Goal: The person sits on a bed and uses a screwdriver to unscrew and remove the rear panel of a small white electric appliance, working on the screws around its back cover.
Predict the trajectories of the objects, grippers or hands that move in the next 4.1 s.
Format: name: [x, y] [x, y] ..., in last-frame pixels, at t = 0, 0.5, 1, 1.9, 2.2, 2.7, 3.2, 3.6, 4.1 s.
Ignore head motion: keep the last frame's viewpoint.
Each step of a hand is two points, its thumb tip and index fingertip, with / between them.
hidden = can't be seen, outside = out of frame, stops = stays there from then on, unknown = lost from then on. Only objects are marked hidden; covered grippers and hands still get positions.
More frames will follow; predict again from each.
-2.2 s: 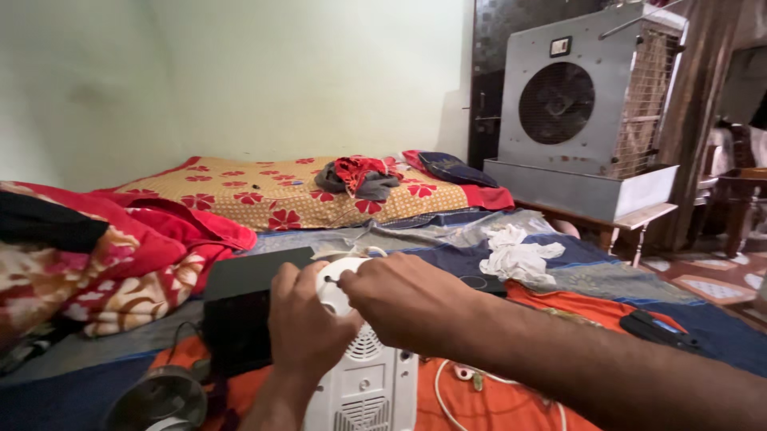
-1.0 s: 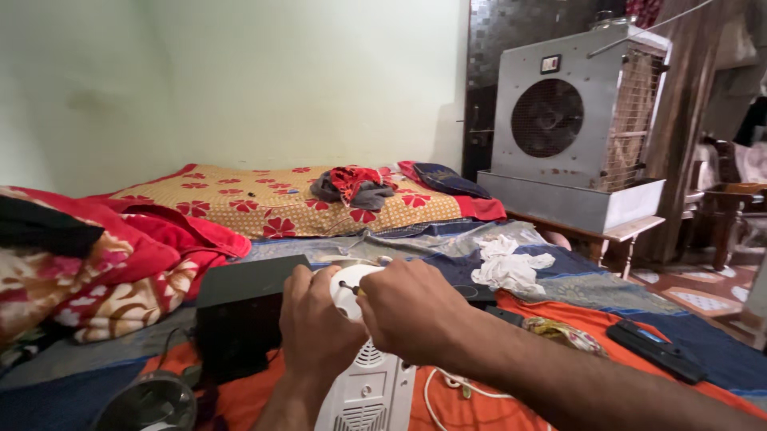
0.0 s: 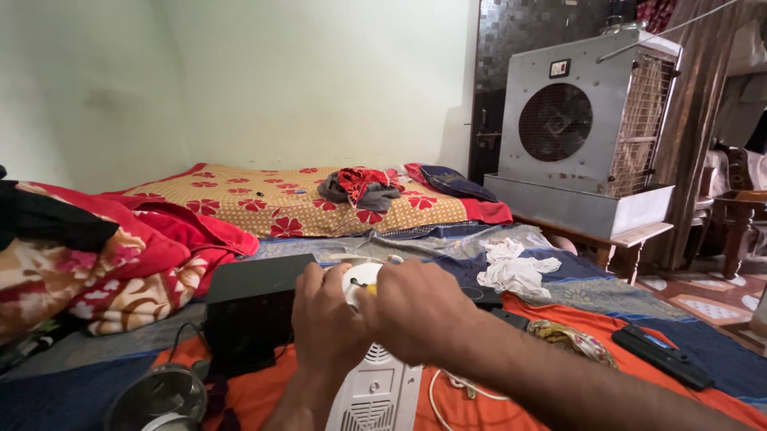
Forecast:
yellow-handled screwdriver: [370, 289] [374, 286] [366, 287] [414, 273] [403, 282] [371, 310] [357, 321] stops
white electric appliance: [378, 366] [383, 367] [380, 367] [380, 346] [375, 350] [364, 358] [358, 369] [355, 377] [355, 378]
left hand: [362, 288]/[346, 263] [377, 298]/[356, 265] [368, 294]/[349, 266] [384, 310]/[342, 264] [376, 316]/[334, 267] [367, 316]/[334, 271] [372, 318]/[336, 269] [357, 313]/[335, 268] [360, 312]/[336, 268]
right hand: [361, 300]/[398, 310] [383, 290]/[400, 311] [380, 304]/[399, 313] [407, 285]/[410, 266] [397, 291]/[401, 281] [377, 333]/[369, 304] [356, 345]/[355, 312] [352, 347]/[352, 306] [349, 342]/[351, 306]

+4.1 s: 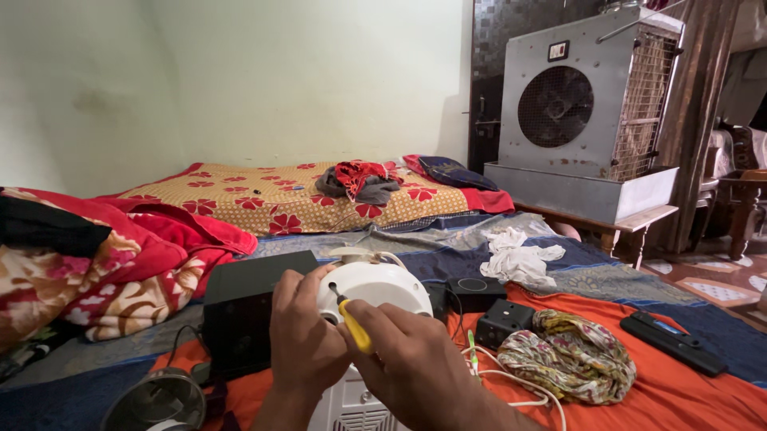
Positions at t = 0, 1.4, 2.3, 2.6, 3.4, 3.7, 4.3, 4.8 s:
yellow-handled screwdriver: [351, 320] hidden [360, 284] [372, 280] [368, 282] [373, 283] [367, 281] [407, 274]
white electric appliance: [356, 377] [373, 371] [385, 364] [392, 361] [391, 358] [397, 354] [395, 360] [403, 352]
left hand: [359, 310]/[333, 265] [373, 310]/[337, 268] [378, 307]/[345, 265] [387, 305]/[351, 263] [389, 309]/[354, 271] [398, 311]/[353, 263] [393, 314]/[355, 263] [408, 313]/[360, 263]
right hand: [346, 342]/[347, 304] [368, 309]/[372, 307] [388, 302]/[394, 297] [383, 277]/[405, 286] [403, 294]/[410, 292] [380, 283]/[403, 301] [400, 308]/[403, 305] [408, 278]/[407, 263]

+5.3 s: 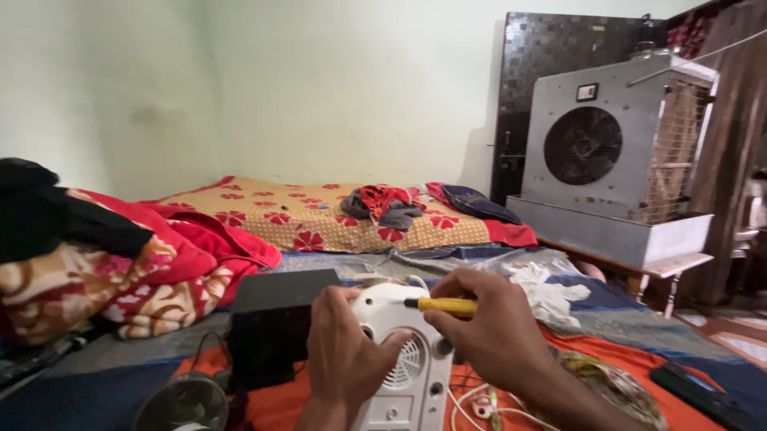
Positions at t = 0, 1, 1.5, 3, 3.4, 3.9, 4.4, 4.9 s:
yellow-handled screwdriver: [434, 305] [390, 321] [386, 323] [377, 298] [382, 301] [379, 300] [398, 301] [388, 298]
left hand: [408, 329]/[354, 294] [400, 327]/[351, 295] [404, 333]/[353, 298] [403, 318]/[361, 286] [397, 320]/[369, 292] [404, 323]/[364, 291] [409, 325]/[364, 284] [412, 329]/[369, 286]
right hand: [425, 313]/[436, 297] [412, 347]/[407, 325] [409, 355]/[401, 328] [386, 293]/[406, 309] [393, 304]/[413, 320] [410, 319]/[411, 315] [404, 295]/[432, 324] [402, 297]/[405, 306]

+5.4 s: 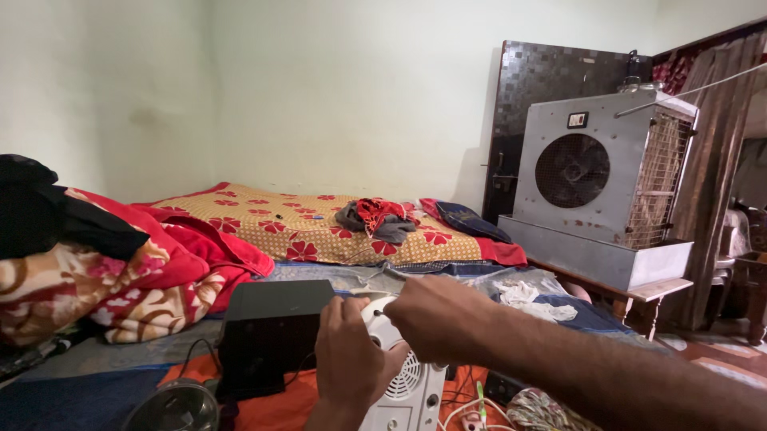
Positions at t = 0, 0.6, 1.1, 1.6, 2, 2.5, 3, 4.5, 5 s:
left hand: [405, 344]/[366, 300] [410, 343]/[368, 297] [409, 341]/[370, 298] [407, 343]/[366, 298] [407, 342]/[365, 300] [407, 345]/[376, 307] [416, 346]/[379, 300] [400, 333]/[375, 305] [396, 326]/[387, 292]
right hand: [414, 331]/[415, 332] [400, 305]/[406, 327] [424, 333]/[423, 334] [392, 300]/[405, 329] [397, 305]/[414, 323] [388, 310]/[414, 323] [410, 310]/[423, 313] [422, 332]/[420, 329] [422, 324]/[420, 319]

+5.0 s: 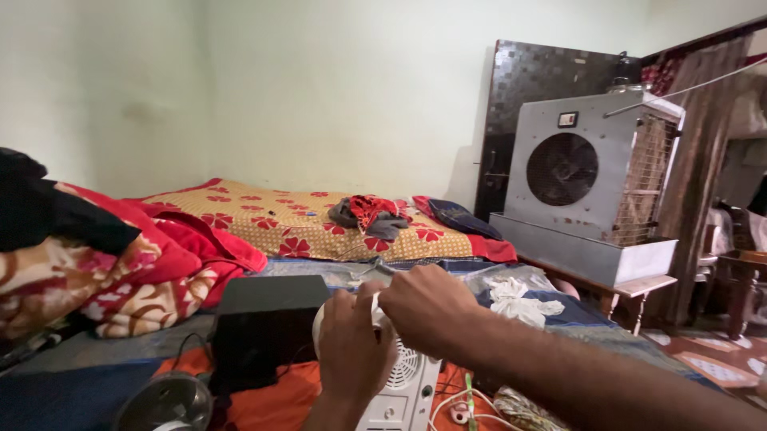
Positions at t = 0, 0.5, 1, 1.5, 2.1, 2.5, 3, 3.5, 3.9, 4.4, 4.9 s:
left hand: [386, 319]/[377, 286] [387, 308]/[378, 297] [395, 326]/[370, 290] [390, 324]/[364, 295] [400, 324]/[370, 294] [390, 325]/[368, 294] [396, 323]/[366, 294] [394, 322]/[362, 295] [395, 325]/[365, 294] [395, 322]/[363, 295] [394, 322]/[369, 287]
right hand: [412, 317]/[409, 313] [397, 301]/[405, 318] [400, 306]/[404, 320] [413, 333]/[421, 325] [401, 301]/[415, 329] [391, 309]/[411, 310] [392, 296]/[416, 317] [389, 301]/[405, 310] [410, 303]/[420, 307] [391, 296]/[410, 310] [398, 310]/[415, 312]

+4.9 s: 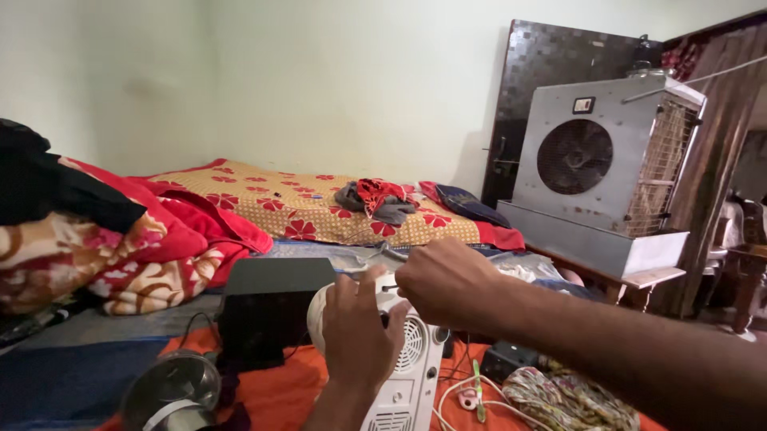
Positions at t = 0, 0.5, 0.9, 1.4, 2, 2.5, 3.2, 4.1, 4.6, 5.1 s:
yellow-handled screwdriver: [393, 287] [396, 287] [399, 286] [398, 287] [382, 291] [375, 290] [400, 249] [377, 273] [379, 273] [366, 274]
white electric appliance: [406, 357] [411, 357] [406, 358] [400, 357] [395, 358] [393, 364] [369, 346] [367, 366] stops
left hand: [405, 307]/[380, 270] [400, 292]/[391, 279] [401, 295]/[375, 269] [394, 296]/[370, 276] [386, 298]/[365, 277] [378, 300]/[371, 271] [357, 300]/[331, 281] [356, 316]/[333, 287] [351, 315]/[340, 285] [347, 324]/[335, 293]
right hand: [410, 295]/[427, 297] [396, 287]/[422, 310] [412, 284]/[421, 293] [408, 278]/[423, 295] [414, 308]/[414, 302] [397, 307]/[404, 305] [392, 254]/[404, 242] [372, 281]/[390, 237] [374, 282]/[388, 236] [357, 284]/[379, 243]

